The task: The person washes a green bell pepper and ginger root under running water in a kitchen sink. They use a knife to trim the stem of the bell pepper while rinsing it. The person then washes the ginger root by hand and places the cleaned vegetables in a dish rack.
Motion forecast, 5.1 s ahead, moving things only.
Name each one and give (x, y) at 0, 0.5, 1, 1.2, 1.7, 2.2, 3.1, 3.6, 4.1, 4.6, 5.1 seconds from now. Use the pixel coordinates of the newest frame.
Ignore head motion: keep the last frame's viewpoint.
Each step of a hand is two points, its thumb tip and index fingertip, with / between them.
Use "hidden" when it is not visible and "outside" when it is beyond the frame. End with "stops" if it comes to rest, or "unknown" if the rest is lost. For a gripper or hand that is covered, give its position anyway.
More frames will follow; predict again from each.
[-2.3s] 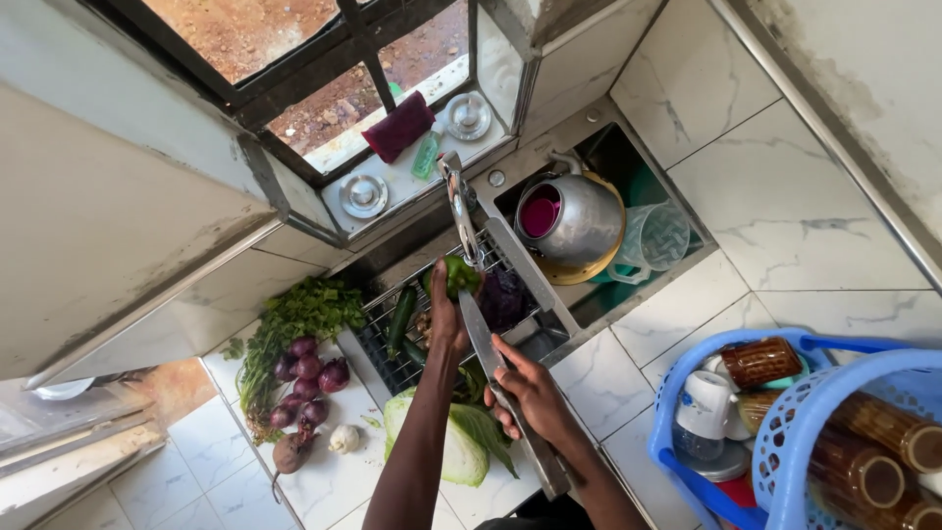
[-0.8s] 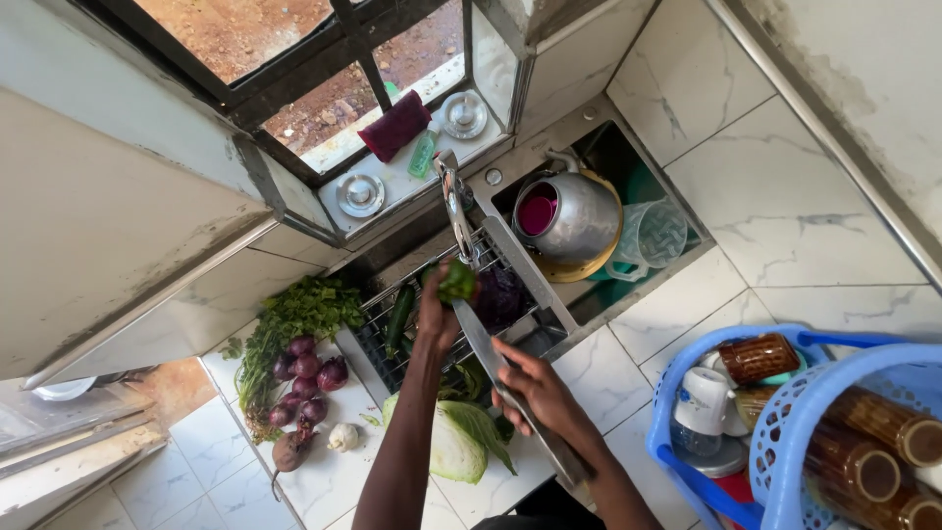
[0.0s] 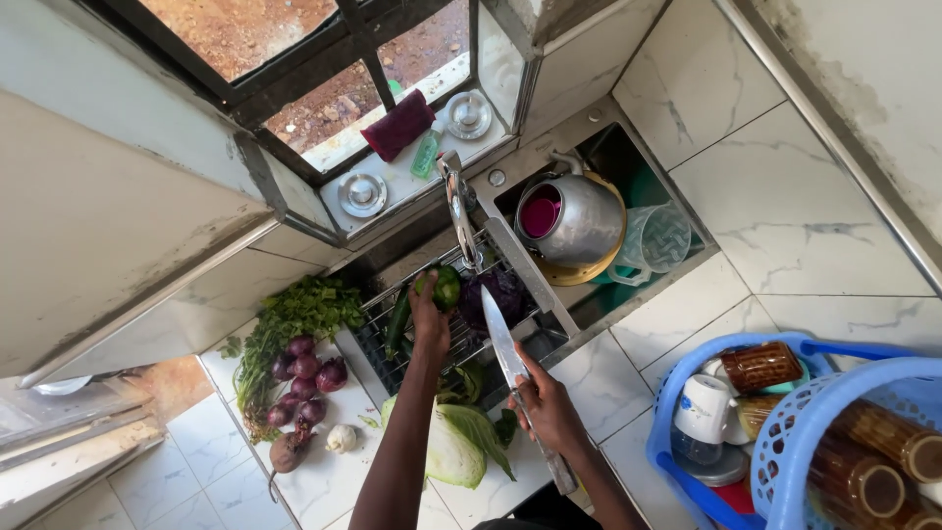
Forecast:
large kitchen knife: (521, 386) (584, 352) (504, 255) (499, 268) (485, 301) (485, 301) (485, 301) (485, 301) (580, 344) (554, 328) (471, 276)
green bell pepper: (446, 287) (484, 267) (460, 272) (450, 282) (458, 265) (428, 269) (443, 268) (437, 280) stops
green bell pepper: (421, 283) (421, 283) (421, 283) (421, 283) (421, 283) (435, 266) (464, 235) (445, 242) (458, 253) stops
dark green cucumber: (397, 321) (397, 321) (397, 321) (397, 321) (397, 321) (397, 321) (397, 321) (406, 314) (417, 305) (470, 285) (475, 296)
left hand: (433, 274)/(422, 271) (464, 253)/(484, 257) (471, 285)/(457, 251) (457, 287)/(440, 263) (455, 263)/(440, 255) (421, 265)/(411, 260) (441, 265)/(425, 262) (411, 300)/(406, 284) (426, 297)/(431, 307) (463, 263)/(470, 260) (475, 273)/(484, 277)
right hand: (518, 379)/(514, 343) (594, 386)/(594, 382) (518, 281)/(509, 269) (483, 254)/(482, 255) (490, 259)/(491, 258) (483, 258)/(482, 262) (475, 250)/(464, 227) (469, 260)/(459, 253) (603, 395)/(625, 358) (554, 356)/(552, 342) (471, 307)/(486, 306)

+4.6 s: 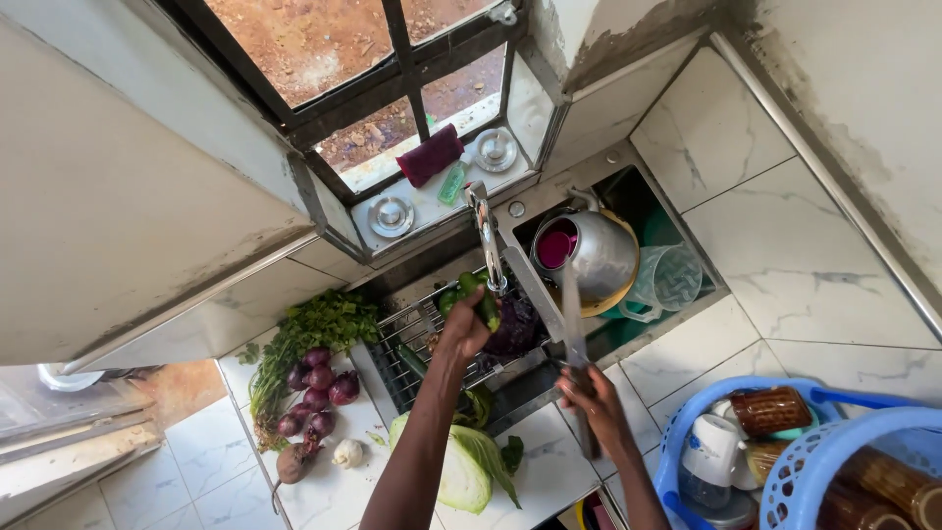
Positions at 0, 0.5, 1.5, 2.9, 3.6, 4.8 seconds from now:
large kitchen knife: (577, 350) (514, 293) (492, 343) (469, 300) (438, 244) (489, 265)
dark green cucumber: (487, 309) (491, 319) (477, 326) (454, 313) (426, 312) (426, 312)
dark green cucumber: (412, 359) (412, 359) (412, 359) (412, 359) (421, 366) (481, 304)
left hand: (481, 287)/(487, 286) (491, 298)/(499, 302) (495, 349)/(482, 321) (457, 344)/(457, 309) (404, 350)/(394, 337) (501, 324)/(493, 305)
right hand: (565, 385)/(563, 371) (489, 330)/(502, 331) (513, 363)/(517, 349) (486, 333)/(494, 359) (449, 284)/(481, 270) (488, 318)/(511, 328)

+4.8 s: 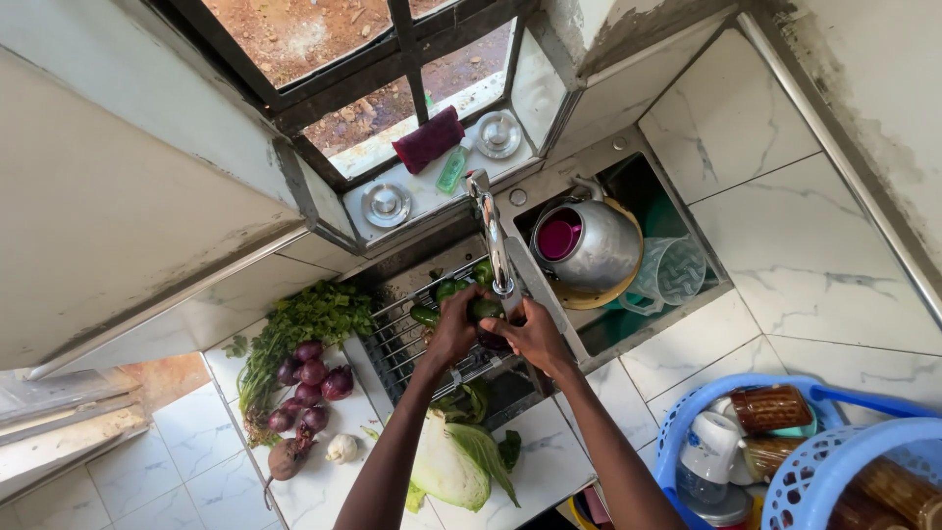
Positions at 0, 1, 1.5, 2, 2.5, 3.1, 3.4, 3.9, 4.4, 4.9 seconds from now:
large kitchen knife: (509, 294) (484, 300) (489, 294) (483, 306) (462, 274) (531, 329) (569, 346) (570, 343) (543, 326) (543, 326)
dark green cucumber: (484, 308) (466, 318) (474, 316) (450, 293) (488, 327) (492, 334) (502, 328) (507, 332) (495, 304) (497, 286)
left hand: (500, 320)/(492, 301) (458, 288)/(466, 289) (475, 288)/(482, 288) (463, 283)/(457, 282) (484, 285)/(492, 278) (502, 280)/(499, 272) (517, 275)/(518, 267) (507, 283)/(501, 274) (498, 238)/(487, 265) (479, 239)/(486, 252)
right hand: (489, 317)/(512, 327) (460, 341)/(478, 324) (461, 328)/(483, 319) (475, 340)/(502, 311) (482, 314)/(486, 284) (549, 339)/(541, 349) (579, 367)/(579, 367) (562, 359)/(582, 346) (496, 287)/(492, 318) (500, 297)/(497, 302)

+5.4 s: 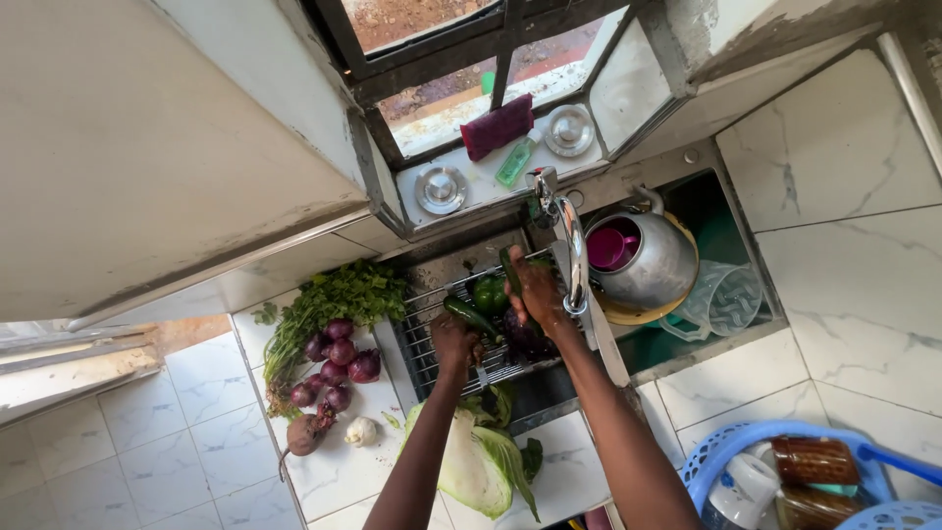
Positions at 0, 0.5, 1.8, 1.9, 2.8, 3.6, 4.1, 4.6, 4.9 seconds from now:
dark green cucumber: (468, 314) (450, 311) (535, 305) (534, 309) (507, 292) (441, 297) hidden hidden hidden
dark green cucumber: (512, 274) (487, 301) (441, 321) stops
ginger root piece: (477, 344) (477, 344) (477, 344) (475, 344) (466, 340) (543, 331) (538, 315) (529, 318) (523, 299)
ginger root piece: (464, 356) (464, 356) (464, 356) (464, 355) (469, 353) (532, 342) (517, 322) (507, 327) (502, 303)
left hand: (463, 311)/(450, 308) (462, 300)/(459, 301) (533, 233)/(532, 276) (531, 240)/(518, 280) (452, 324)/(458, 337) (533, 312)/(535, 290) (542, 281)/(549, 278) (529, 314)/(519, 290) (520, 288)/(515, 287)
right hand: (516, 247)/(506, 295) (484, 317)/(494, 287) (528, 323)/(525, 313) (516, 333)/(530, 336) (507, 301)/(512, 273) (542, 307)/(539, 309) (550, 297)/(541, 294) (524, 289)/(521, 283) (533, 287)/(523, 277)

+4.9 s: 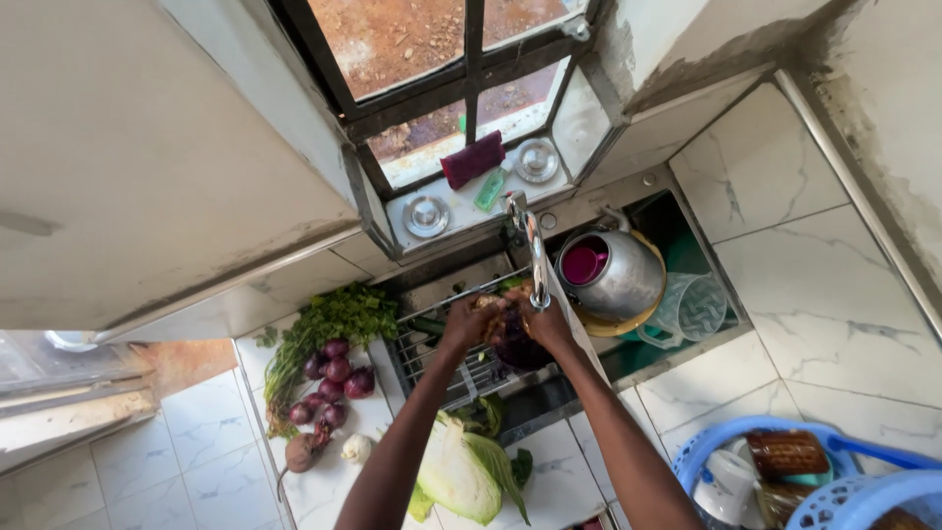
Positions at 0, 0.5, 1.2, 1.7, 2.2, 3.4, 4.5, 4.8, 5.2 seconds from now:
ginger root piece: (508, 309) (504, 315) (542, 323) (529, 326) (540, 317) (526, 305) (529, 298) (507, 295) (525, 302)
ginger root piece: (487, 312) (456, 337) (461, 337) (465, 337) hidden (447, 381) stops
left hand: (504, 299)/(500, 300) (457, 320)/(461, 317) (532, 281)/(535, 300) (455, 323)/(462, 330) (537, 297)/(540, 289) (533, 287)/(536, 287) (535, 291)/(546, 288) (524, 295)/(515, 275) (529, 351)/(521, 291)
right hand: (517, 300)/(508, 291) (494, 300)/(488, 294) (532, 312)/(536, 301) (521, 311)/(520, 311) (532, 312)/(539, 293) (527, 316)/(522, 328) (538, 288)/(527, 280) (520, 300)/(512, 293) (525, 280)/(518, 297)

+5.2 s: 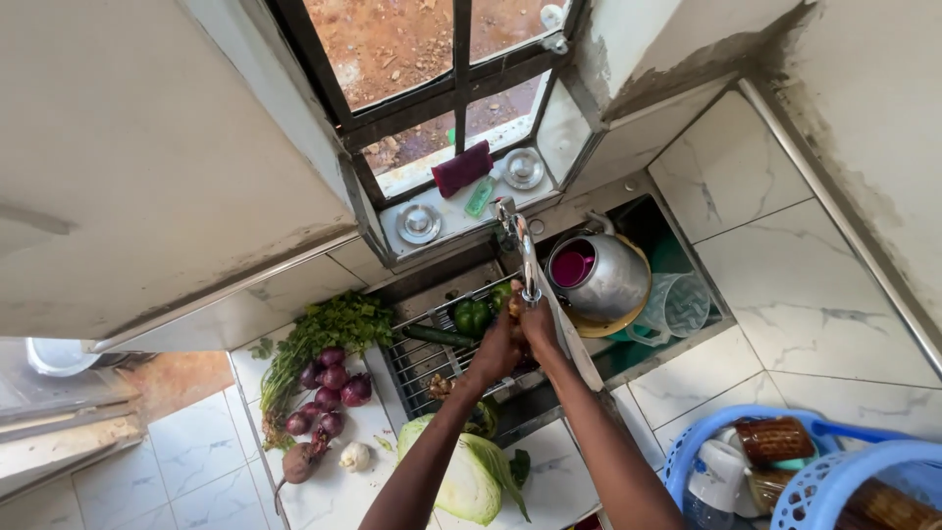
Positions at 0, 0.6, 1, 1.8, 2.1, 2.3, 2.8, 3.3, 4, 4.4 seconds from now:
ginger root piece: (517, 305) (514, 310) (501, 310) (504, 296) (513, 305) (502, 305) (517, 308) (503, 325) (506, 312) (501, 318)
left hand: (522, 351)/(513, 293) (508, 353)/(513, 298) (478, 297)/(475, 294) (503, 269)/(512, 294) (518, 291)/(530, 309) (492, 292)/(507, 294) (522, 293)/(526, 310) (499, 270)/(486, 305) (482, 281)/(496, 287) (483, 295)/(492, 300)
right hand: (516, 283)/(510, 300) (513, 285)/(504, 289) (502, 310)/(512, 305) (496, 315)/(502, 305) (505, 325)/(498, 301) (498, 323)/(493, 320) (512, 320)/(514, 306) (490, 332)/(494, 346) (503, 322)/(512, 307) (509, 318)/(516, 285)

